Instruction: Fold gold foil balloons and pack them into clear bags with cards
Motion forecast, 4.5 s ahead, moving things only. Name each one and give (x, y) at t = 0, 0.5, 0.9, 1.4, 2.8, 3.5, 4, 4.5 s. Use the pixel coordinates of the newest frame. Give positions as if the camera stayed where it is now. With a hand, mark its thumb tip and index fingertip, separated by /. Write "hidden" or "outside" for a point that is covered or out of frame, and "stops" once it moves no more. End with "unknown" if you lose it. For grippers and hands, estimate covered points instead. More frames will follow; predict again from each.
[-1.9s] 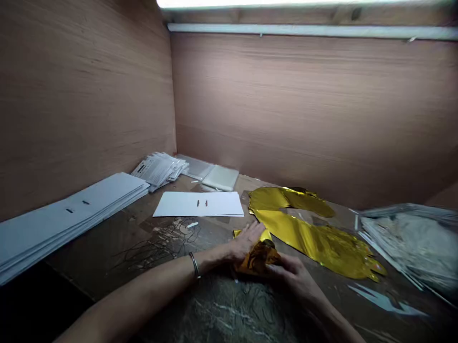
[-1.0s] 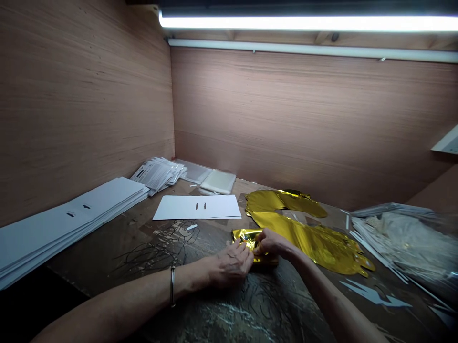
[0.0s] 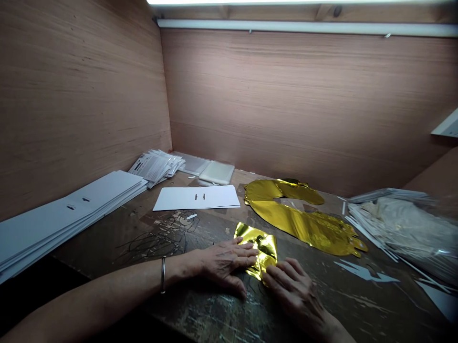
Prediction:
gold foil balloon: (257, 250) (253, 245) (251, 245) (251, 238) (273, 235) (239, 255) (244, 264) hidden
white printed folding card: (197, 197) (197, 197) (197, 197) (197, 197) (208, 224) (206, 237) (229, 234) (241, 259)
left hand: (248, 302)/(267, 266) (243, 245)/(250, 241) (257, 276)/(267, 268) (243, 256)/(246, 255) (194, 242)/(203, 228) (173, 204)/(176, 210) (216, 249)/(223, 226) (247, 303)/(242, 251)
right hand: (275, 282)/(260, 275) (269, 261)/(271, 260) (271, 260)/(271, 257) (273, 254)/(270, 230) (280, 238)/(281, 239) (254, 246)/(260, 251) (260, 254)/(262, 257) (261, 240)/(259, 247)

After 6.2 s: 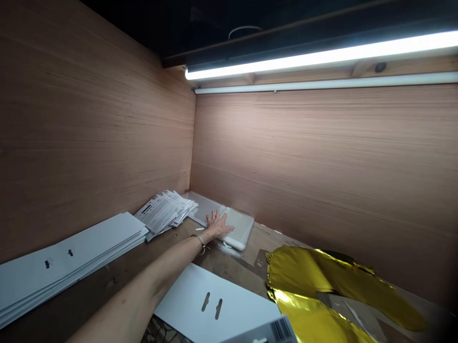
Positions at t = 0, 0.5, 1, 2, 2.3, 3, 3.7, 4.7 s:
clear plastic bag: (237, 228) (233, 219) (255, 308) outside outside outside outside outside
left hand: (234, 227)/(226, 215) (225, 215)/(226, 208) (243, 327)/(246, 307) outside outside outside outside outside

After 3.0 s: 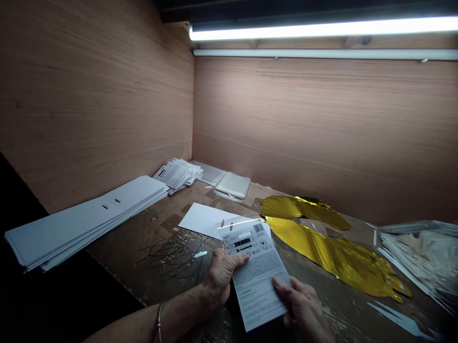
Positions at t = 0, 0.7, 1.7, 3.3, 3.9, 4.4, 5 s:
white printed folding card: (258, 276) (257, 266) (258, 244) (264, 251) (256, 242) (255, 237) (255, 242)
clear plastic bag: (245, 243) (254, 248) (258, 246) (265, 261) (256, 248) (256, 241) (256, 249)
thin white straw: hidden hidden hidden (407, 271) (324, 282) (296, 256) (279, 266)
left hand: (251, 255)/(251, 249) (256, 260)/(251, 251) (256, 250)/(258, 246) (250, 272)/(244, 254) (257, 270)/(258, 266) (261, 251)/(261, 254) (255, 272)/(260, 268)
right hand: (273, 276)/(270, 289) (270, 263)/(271, 274) (268, 283)/(260, 271) (430, 293)/(426, 297) (354, 321)/(341, 311) (323, 279)/(317, 289) (291, 271)/(289, 280)

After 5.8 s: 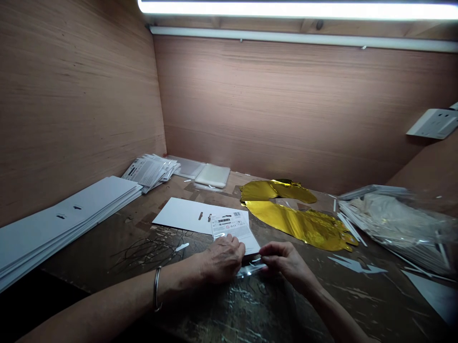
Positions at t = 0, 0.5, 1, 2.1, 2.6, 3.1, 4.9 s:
white printed folding card: (233, 232) (235, 236) (235, 242) (236, 245) (216, 240) (224, 250) (228, 272)
clear plastic bag: (235, 241) (236, 246) (236, 251) (237, 250) (218, 247) (225, 259) (228, 273)
left hand: (237, 257)/(239, 256) (249, 245)/(248, 234) (251, 252)/(249, 232) (252, 255)/(250, 235) (230, 245)/(229, 226) (236, 264)/(238, 238) (213, 306)/(212, 303)
right hand: (265, 260)/(263, 257) (262, 264)/(257, 263) (271, 281)/(269, 288) unknown

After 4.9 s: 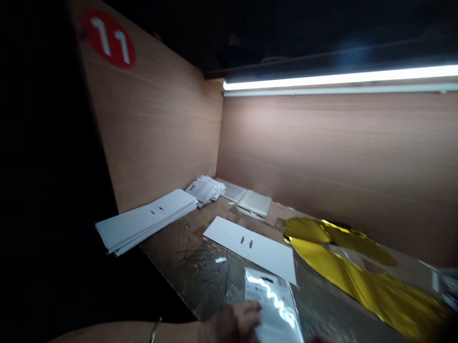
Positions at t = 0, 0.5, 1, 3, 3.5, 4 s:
white printed folding card: (272, 305) (251, 242) (199, 186) hidden hidden hidden
clear plastic bag: (273, 307) (252, 245) (199, 186) hidden hidden hidden
gold foil balloon: (347, 276) (347, 276) (347, 276) hidden (440, 282) (338, 309)
left hand: (256, 337)/(254, 333) (237, 255)/(244, 243) (211, 189)/(204, 183) (321, 261)/(313, 245) (330, 241)/(337, 267) (304, 266)/(304, 265)

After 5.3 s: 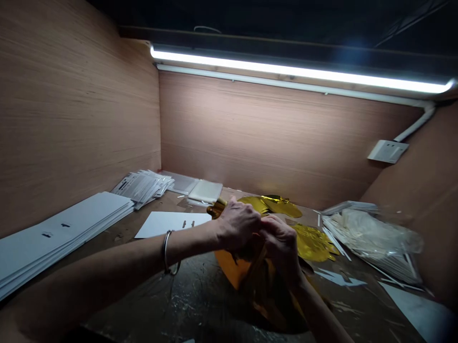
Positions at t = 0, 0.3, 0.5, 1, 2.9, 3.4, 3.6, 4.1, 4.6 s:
gold foil balloon: (254, 272) (252, 245) (251, 245) (277, 214) (212, 269) (234, 264) (234, 264) (235, 268) (248, 249)
left hand: (248, 226)/(250, 226) (248, 204)/(247, 207) (249, 197)/(247, 201) (242, 184)/(242, 186) unknown

